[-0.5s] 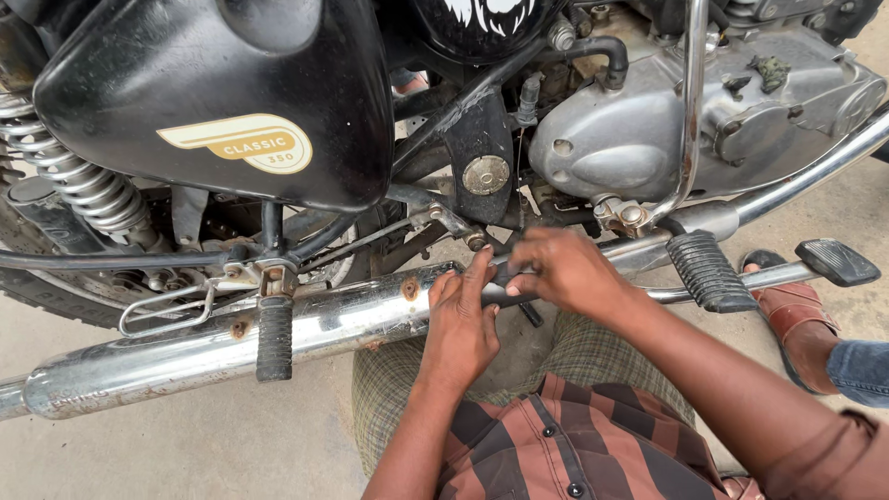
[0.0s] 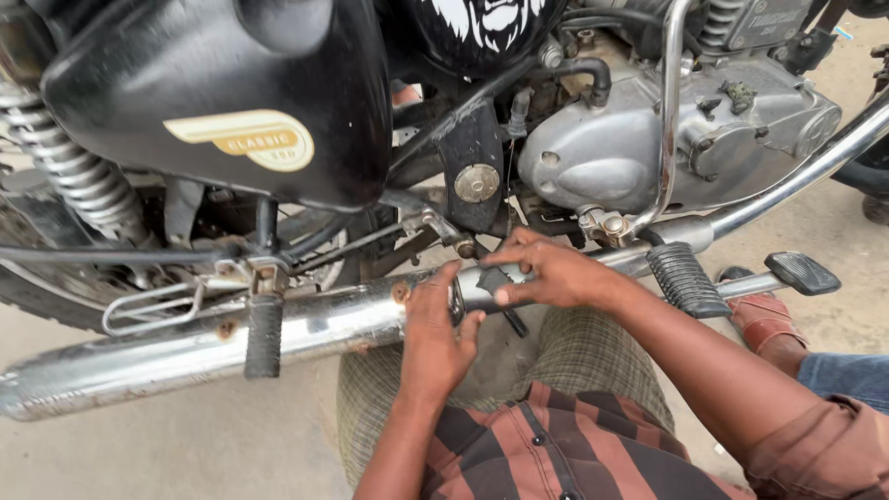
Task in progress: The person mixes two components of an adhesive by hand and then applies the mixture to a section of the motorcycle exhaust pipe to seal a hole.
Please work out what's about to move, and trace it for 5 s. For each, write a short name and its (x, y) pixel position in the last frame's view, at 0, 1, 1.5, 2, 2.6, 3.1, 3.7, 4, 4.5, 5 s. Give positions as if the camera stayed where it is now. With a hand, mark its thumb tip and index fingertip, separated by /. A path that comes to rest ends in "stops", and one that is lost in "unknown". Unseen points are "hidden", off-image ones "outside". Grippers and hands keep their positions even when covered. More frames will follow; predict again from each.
left hand: (485, 321)/(461, 264) (483, 297)/(478, 274) (506, 280)/(488, 242) (510, 312)/(499, 272) (514, 279)/(500, 262) (477, 304)/(478, 273) (499, 264)/(496, 251) (484, 274)/(473, 251) (460, 312)/(460, 315) (481, 301)/(471, 278)
right hand: (502, 305)/(491, 268) (531, 302)/(506, 268) (552, 327)/(548, 297) (611, 237)/(614, 195) (549, 286)/(540, 262) (523, 320)/(506, 285) (544, 287)/(544, 255) (516, 293)/(513, 249) (497, 275)/(498, 265) (513, 311)/(512, 261)

